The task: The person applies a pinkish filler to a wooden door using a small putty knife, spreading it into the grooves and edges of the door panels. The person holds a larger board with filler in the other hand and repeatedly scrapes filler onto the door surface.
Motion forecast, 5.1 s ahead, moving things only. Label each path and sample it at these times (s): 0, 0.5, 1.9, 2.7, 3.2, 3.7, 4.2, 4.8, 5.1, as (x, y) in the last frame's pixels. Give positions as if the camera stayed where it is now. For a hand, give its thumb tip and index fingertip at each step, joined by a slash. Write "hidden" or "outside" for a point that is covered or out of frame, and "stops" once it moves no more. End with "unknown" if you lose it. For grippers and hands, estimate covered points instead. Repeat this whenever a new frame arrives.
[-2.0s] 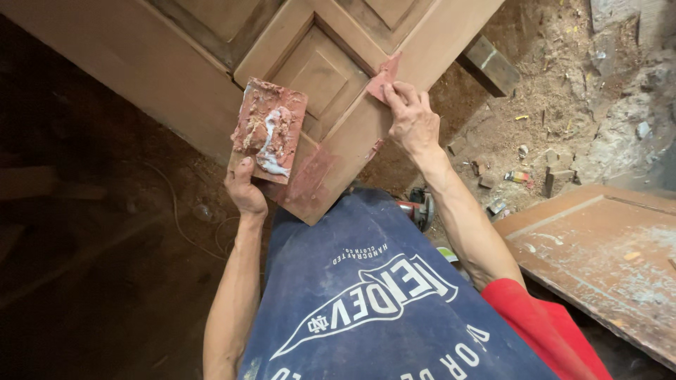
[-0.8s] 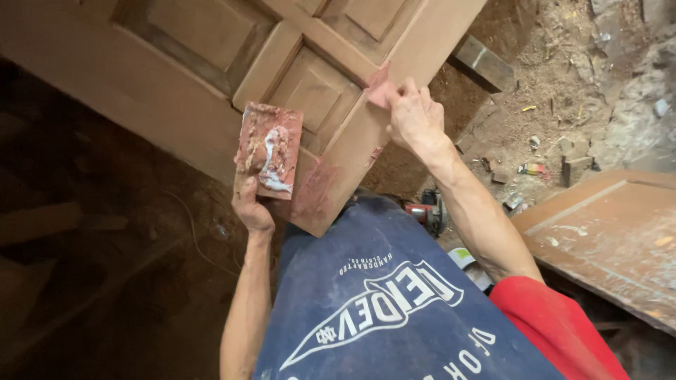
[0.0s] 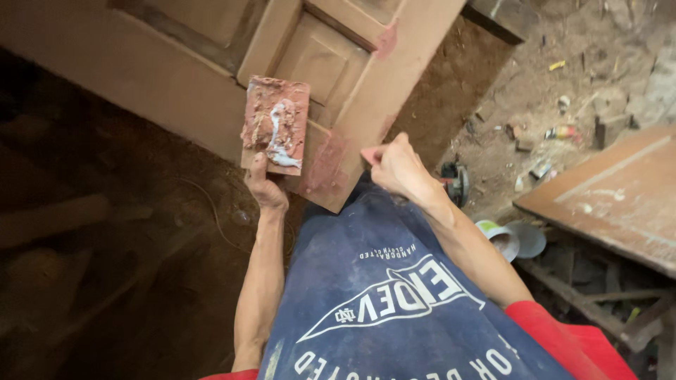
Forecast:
wooden board with pink filler: (276, 125) (239, 185) (281, 263) (197, 179) (124, 102) (171, 139) (149, 55) outside outside
small pink putty knife: (370, 155) (333, 158) (315, 275) (223, 200) (194, 140) (179, 187) (216, 134) (178, 80) (154, 41)
left hand: (259, 157)/(260, 142) (223, 222)/(219, 197) (252, 294)/(255, 265) (157, 194)/(172, 178) (66, 99)/(98, 96) (126, 138)/(148, 133) (85, 38)/(116, 38) outside outside
right hand: (377, 164)/(374, 160) (343, 178)/(337, 163) (341, 276)/(324, 277) (249, 213)/(228, 201) (209, 166)/(195, 146) (205, 212)/(182, 188) (225, 163)/(226, 139) (177, 105)/(180, 81) (148, 80)/(156, 51)

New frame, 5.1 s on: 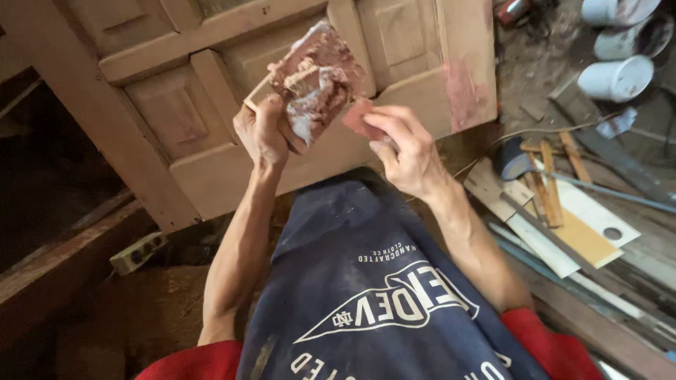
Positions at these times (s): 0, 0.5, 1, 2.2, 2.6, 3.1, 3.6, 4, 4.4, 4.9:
wooden board with pink filler: (309, 87) (330, 128) (281, 87) (288, 107) (293, 98) (255, 89) stops
small pink putty knife: (361, 118) (366, 153) (406, 142) (381, 155) (396, 172) (406, 151) (433, 147) (410, 156) (389, 133) (366, 109)
left hand: (270, 102)/(278, 96) (296, 136)/(304, 118) (252, 109)/(267, 111) (304, 138)/(254, 121) (309, 138)/(261, 119) (287, 126)/(248, 127) (285, 127)/(248, 123) stops
right hand: (376, 142)/(371, 122) (388, 172)/(370, 162) (402, 158)/(409, 143) (385, 162)/(387, 163) (393, 170)/(401, 175) (405, 169)/(410, 159) (432, 159)/(439, 148) (405, 162)/(407, 157) (384, 144)/(386, 133) (367, 134)/(365, 110)

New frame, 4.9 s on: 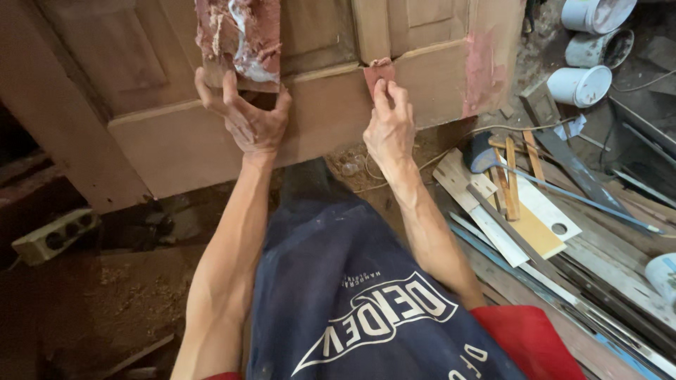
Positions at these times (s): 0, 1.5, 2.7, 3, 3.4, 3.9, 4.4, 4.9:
small pink putty knife: (379, 77) (382, 70) (393, 85) (380, 103) (376, 98) (377, 97) (283, 53) (282, 83)
left hand: (281, 87)/(227, 71) (280, 87)/(229, 70) (285, 93)/(229, 72) (286, 89)/(227, 71) (280, 88)/(230, 72) (281, 86)/(228, 68) (281, 89)/(204, 69) (276, 80)/(203, 68)
right hand: (376, 108)/(379, 79) (386, 108)/(383, 77) (389, 108)/(397, 88) (385, 129)/(377, 100) (386, 129)/(379, 102) (387, 124)/(377, 106) (304, 63)/(297, 52) (303, 87)/(294, 79)

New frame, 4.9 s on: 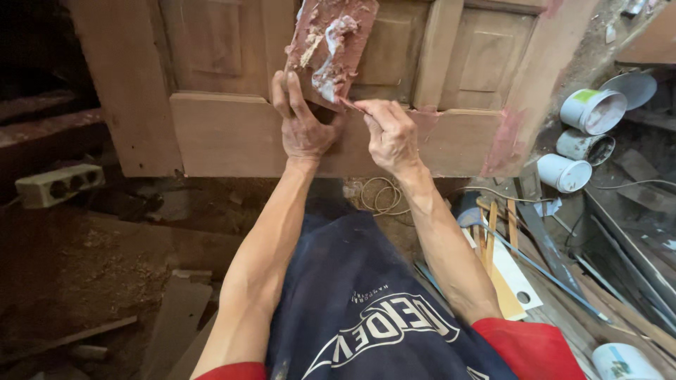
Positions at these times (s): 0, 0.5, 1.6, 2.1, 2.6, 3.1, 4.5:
wooden board with pink filler: (331, 47) (331, 48) (328, 51) (328, 46) (324, 59) (320, 61) (321, 54)
small pink putty knife: (351, 106) (353, 87) (443, 119) (427, 169) (434, 198) (436, 181) (423, 181)
right hand: (368, 114)/(363, 105) (372, 105)/(362, 89) (446, 146)/(445, 120) (415, 185)/(428, 172) (428, 208)/(436, 203) (432, 194)/(437, 185) (409, 203)/(420, 185)

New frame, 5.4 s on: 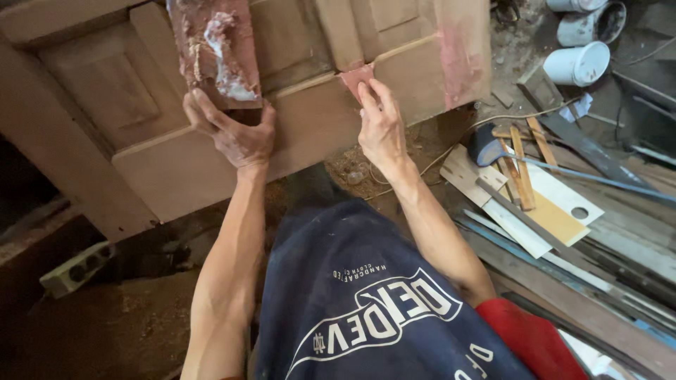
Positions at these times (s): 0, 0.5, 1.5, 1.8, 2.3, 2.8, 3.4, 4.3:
small pink putty knife: (358, 81) (356, 77) (352, 79) (361, 72) (364, 74) (357, 72) (359, 102) (341, 103)
right hand: (365, 112)/(361, 84) (364, 107)/(360, 80) (355, 111)/(351, 86) (372, 103)/(363, 72) (360, 89)/(367, 79) (362, 105)/(361, 76) (364, 131)/(357, 104) (336, 128)/(338, 104)

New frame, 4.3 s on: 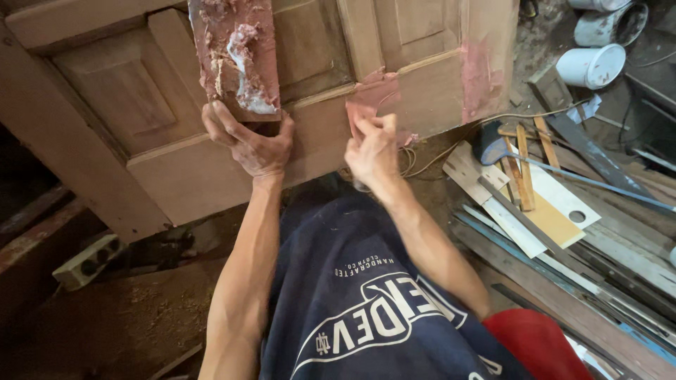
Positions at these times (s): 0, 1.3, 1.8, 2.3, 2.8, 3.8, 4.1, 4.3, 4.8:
wooden board with pink filler: (236, 58) (240, 65) (237, 56) (238, 58) (238, 59) (251, 77) (272, 126) (270, 134) (262, 126)
small pink putty knife: (359, 116) (375, 122) (382, 124) (382, 113) (406, 78) (396, 119) (295, 155) (297, 164) (269, 152)
left hand: (282, 114)/(215, 103) (289, 117)/(216, 105) (282, 113)/(214, 103) (282, 115)/(215, 105) (285, 117)/(215, 104) (290, 130)/(217, 122) (295, 175)/(230, 162) (289, 182)/(224, 164) (279, 177)/(212, 148)
right hand: (353, 142)/(356, 117) (381, 146)/(377, 122) (387, 143)/(382, 120) (390, 133)/(378, 111) (424, 90)/(418, 77) (397, 133)/(397, 120) (323, 171)/(304, 158) (325, 176)/(303, 167) (307, 145)/(276, 147)

